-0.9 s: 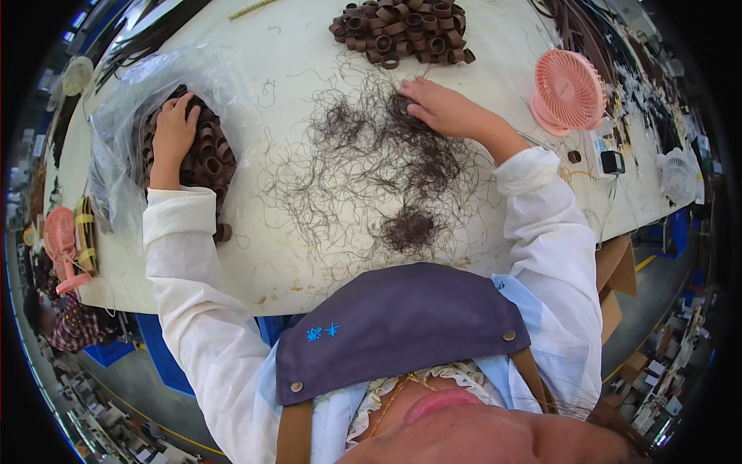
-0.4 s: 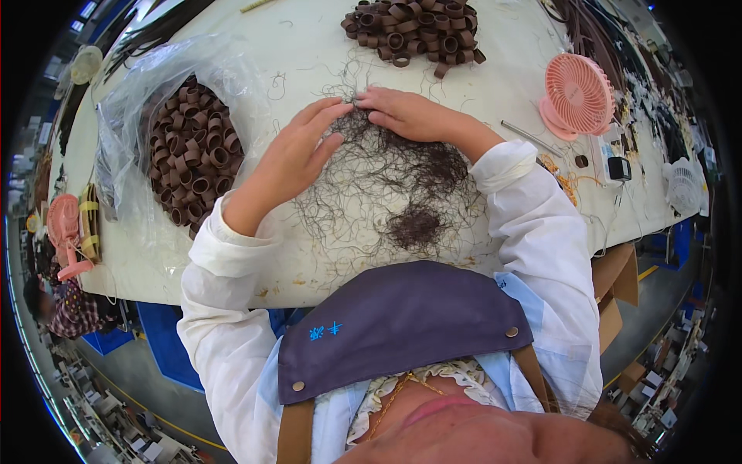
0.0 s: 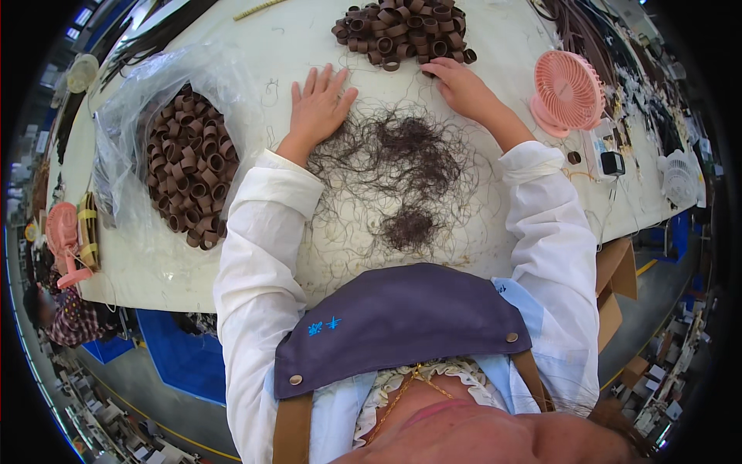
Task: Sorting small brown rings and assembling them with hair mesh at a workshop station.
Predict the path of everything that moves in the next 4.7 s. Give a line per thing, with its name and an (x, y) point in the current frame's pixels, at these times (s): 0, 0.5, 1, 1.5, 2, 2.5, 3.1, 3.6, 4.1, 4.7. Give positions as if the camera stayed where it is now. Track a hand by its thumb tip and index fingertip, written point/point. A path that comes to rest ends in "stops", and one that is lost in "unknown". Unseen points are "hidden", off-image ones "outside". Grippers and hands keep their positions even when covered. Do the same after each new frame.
dark thread scraps: (400, 168) (403, 172) (400, 173) (407, 176) (386, 183) (384, 183) (395, 183) (406, 188) (393, 198) (397, 199)
small bunch of brown rings: (392, 65) (392, 65) (388, 61) (374, 99) (305, 182) hidden hidden hidden hidden hidden
left hand: (355, 94)/(346, 71) (359, 142)/(362, 113) (349, 149)/(355, 129) (334, 127)/(359, 128) (305, 152)/(319, 153) (206, 122)/(201, 107) (329, 172)/(338, 146) (370, 153)/(370, 123) (285, 87)/(264, 70) (303, 204)/(283, 160)
right hand: (436, 81)/(424, 68) (409, 74)/(398, 70) (391, 69)/(392, 59) (369, 108)/(360, 89) (405, 177)/(390, 146) (431, 183)/(424, 149) (402, 155)/(397, 122) (432, 148)/(427, 119) (453, 181)/(454, 144) (451, 222)/(465, 157)

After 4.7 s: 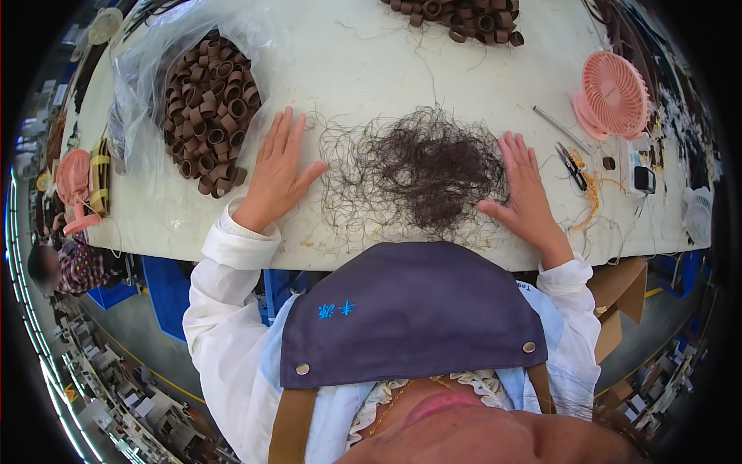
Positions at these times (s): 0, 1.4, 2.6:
dark thread scraps: (429, 168) (414, 167) (391, 140)
left hand: (329, 159)/(314, 113) (396, 170)/(423, 121) (388, 149)/(366, 94)
right hand: (480, 203)/(505, 139) (408, 195)/(410, 140) (432, 136)/(416, 96)

